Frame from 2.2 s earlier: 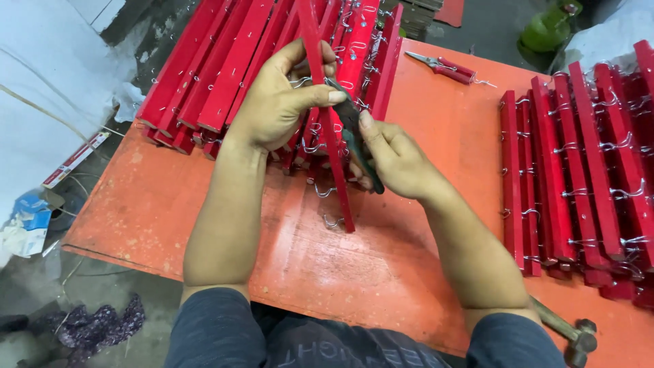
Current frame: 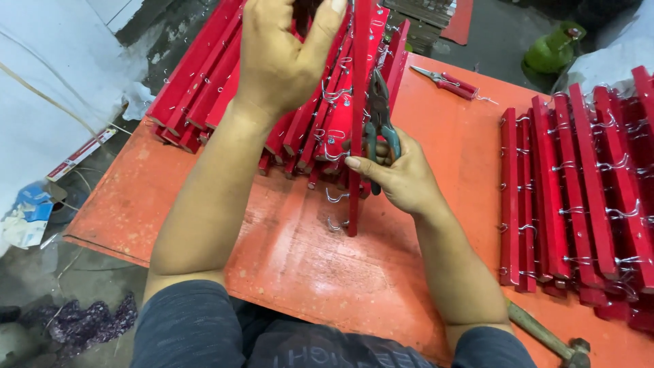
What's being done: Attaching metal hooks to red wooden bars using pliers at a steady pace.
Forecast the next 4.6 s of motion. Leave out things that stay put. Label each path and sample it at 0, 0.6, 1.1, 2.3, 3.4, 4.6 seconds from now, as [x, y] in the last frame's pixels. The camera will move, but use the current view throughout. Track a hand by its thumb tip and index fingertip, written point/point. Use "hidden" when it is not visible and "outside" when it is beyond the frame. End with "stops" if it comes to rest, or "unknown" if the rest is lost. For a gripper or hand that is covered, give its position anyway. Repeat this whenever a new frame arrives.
teal-handled pliers: [380, 125] [374, 123] [371, 127] hidden hidden [363, 121]
red wooden bar with hooks: [359, 107] [349, 104] [344, 106] [308, 114] [306, 115] [330, 106]
right hand: [348, 160]/[368, 148] [344, 162]/[362, 150] [341, 167]/[355, 151] unknown

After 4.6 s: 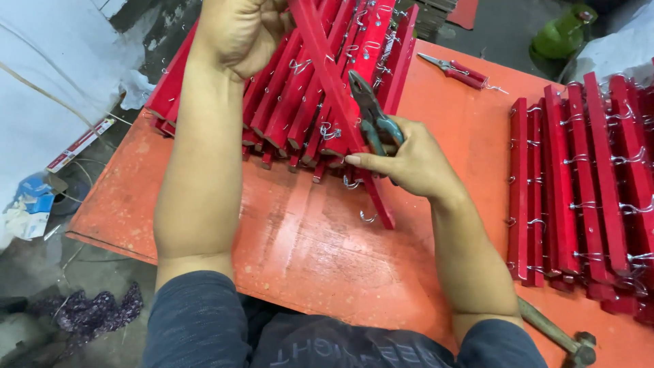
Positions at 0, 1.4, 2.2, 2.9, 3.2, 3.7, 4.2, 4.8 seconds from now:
teal-handled pliers: [372, 117] [352, 95] [349, 98] [293, 78] [270, 82] [366, 96] [583, 200] outside
red wooden bar with hooks: [339, 102] [271, 69] [203, 51] [194, 55] [198, 46] [210, 64] hidden hidden
left hand: outside [252, 110]/[222, 118] [202, 69]/[184, 73] [196, 63]/[189, 74] [202, 66]/[194, 57] [334, 95]/[335, 91] [527, 169]/[536, 161] [651, 169]/outside
right hand: [358, 159]/[372, 144] [348, 114]/[353, 98] [343, 119]/[350, 103] [298, 101]/[303, 89] [281, 103]/[284, 98] [351, 121]/[358, 122] [565, 220]/[587, 205] outside

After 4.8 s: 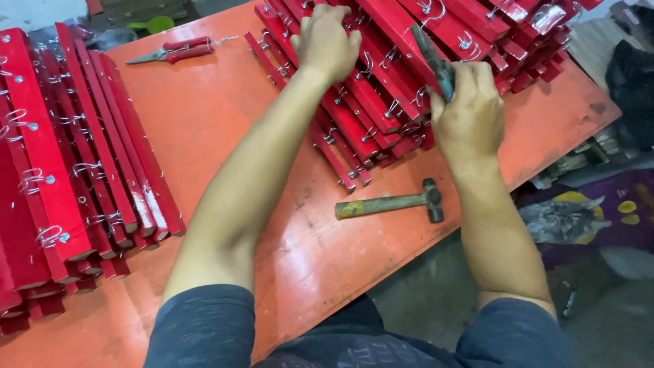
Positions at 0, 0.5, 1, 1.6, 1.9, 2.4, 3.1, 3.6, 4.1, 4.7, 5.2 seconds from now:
teal-handled pliers: [436, 63] [449, 69] [481, 72] [460, 93] [433, 104] [453, 107] [425, 150] [281, 202] [81, 127] [89, 149] [67, 166]
red wooden bar with hooks: [396, 33] [413, 36] [413, 36] [398, 50] [385, 57] [395, 59] [301, 88] [115, 177] [87, 251] [89, 246] [72, 256]
left hand: [356, 31]/[349, 11] [360, 23]/[360, 6] [368, 27]/outside [373, 34]/[364, 3] [368, 35]/[358, 1] [382, 40]/[370, 4] [280, 33]/[240, 17] [116, 136]/[96, 114] [133, 225]/[87, 185] [139, 244]/[98, 203] outside
right hand: [432, 90]/[450, 70] [440, 76]/[458, 73] [438, 80]/[458, 97] [423, 93]/[445, 110] [416, 97]/[435, 99] [427, 101]/[447, 106] [377, 140]/[387, 137] [253, 220]/[256, 211] [43, 148]/[70, 140] [53, 171]/[86, 169] [37, 198]/[62, 190]

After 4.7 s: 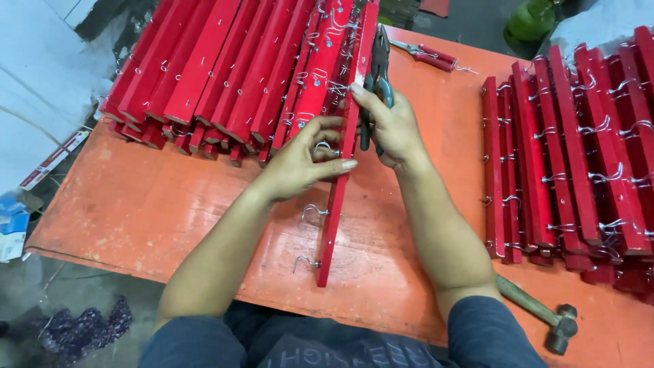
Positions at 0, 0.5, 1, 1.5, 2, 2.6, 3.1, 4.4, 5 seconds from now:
teal-handled pliers: [378, 85] [366, 86] [343, 96] [335, 101] [326, 110] [317, 119] [337, 109] [341, 102] [312, 132]
red wooden bar with hooks: [347, 145] [341, 146] [324, 157] [318, 165] [309, 170] [301, 177] [291, 179] stops
left hand: [351, 167]/[341, 120] [310, 76]/[302, 97] [307, 47]/[310, 31] [280, 21]/[303, 13] [244, 8]/[310, 43] [240, 6]/[293, 51] [250, 19]/[281, 57] [269, 34]/[283, 64] [269, 32]/[283, 61]
right hand: [350, 83]/[358, 95] [338, 92]/[344, 97] [322, 111]/[324, 110] [314, 121]/[335, 129] [305, 133]/[331, 139] [299, 145]/[308, 146] [347, 115]/[346, 132] [342, 93]/[357, 124] [326, 111]/[323, 166]

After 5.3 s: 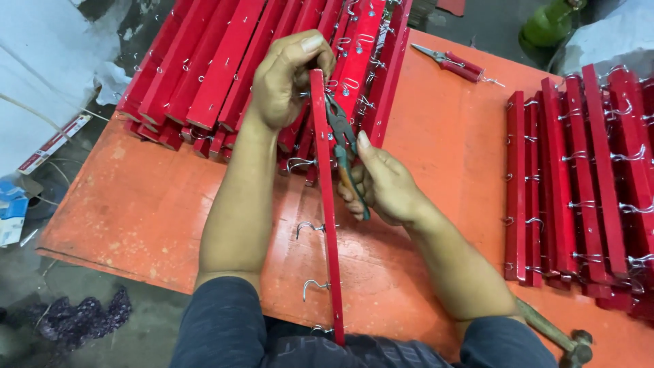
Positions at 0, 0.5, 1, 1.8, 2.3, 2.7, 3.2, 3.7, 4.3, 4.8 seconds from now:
teal-handled pliers: [345, 151] [354, 141] [389, 116] [389, 116] [409, 140] [406, 154] [416, 149] [389, 161] [356, 165] [358, 149]
red wooden bar with hooks: [328, 202] [330, 193] [356, 157] [356, 157] [350, 172] [351, 175] [354, 176] [341, 161] [334, 152] [337, 141]
left hand: [316, 38]/[328, 71] [276, 11]/[330, 54] [296, 28]/[352, 14] [337, 53]/[376, 63] [368, 92]/[383, 53] [371, 103]/[387, 55] [375, 111]/[391, 54] [362, 95]/[369, 42] [335, 65]/[354, 32] [301, 24]/[336, 17]
right hand: [360, 135]/[349, 184] [339, 171]/[346, 159] [360, 147]/[372, 128] [360, 145]/[371, 127] [414, 141]/[408, 158] [419, 158]/[408, 172] [424, 146]/[422, 170] [398, 138]/[404, 190] [363, 163]/[350, 188] [338, 181]/[343, 164]

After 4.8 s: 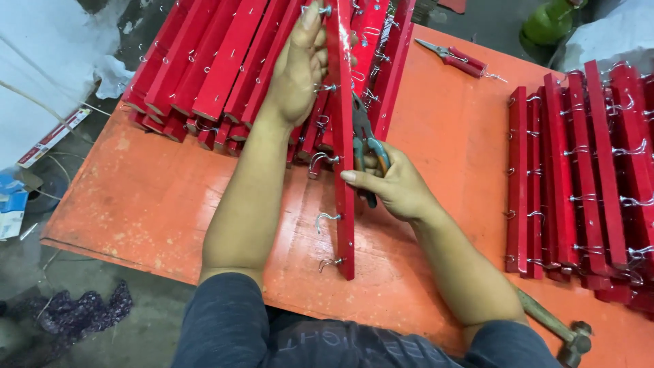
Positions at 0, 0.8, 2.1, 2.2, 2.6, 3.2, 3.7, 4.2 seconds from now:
teal-handled pliers: [365, 143] [446, 100] [407, 119] [405, 119] [429, 133] [425, 157] [423, 157] [383, 180]
red wooden bar with hooks: [344, 135] [413, 112] [382, 111] [381, 112] [376, 111] [378, 112] [373, 113] [370, 114]
left hand: [312, 18]/[345, 13] [390, 114]/[401, 101] [398, 101]/[407, 62] [401, 103]/[408, 67] [398, 103]/[406, 69] [407, 128]/[411, 75] [401, 123]/[402, 71] [397, 119]/[396, 75]
right hand: [344, 175]/[349, 158] [412, 124]/[418, 108] [373, 154]/[385, 132] [371, 154]/[385, 132] [430, 139]/[419, 151] [431, 160]/[426, 178] [420, 148]/[429, 178] [398, 162]/[385, 207]

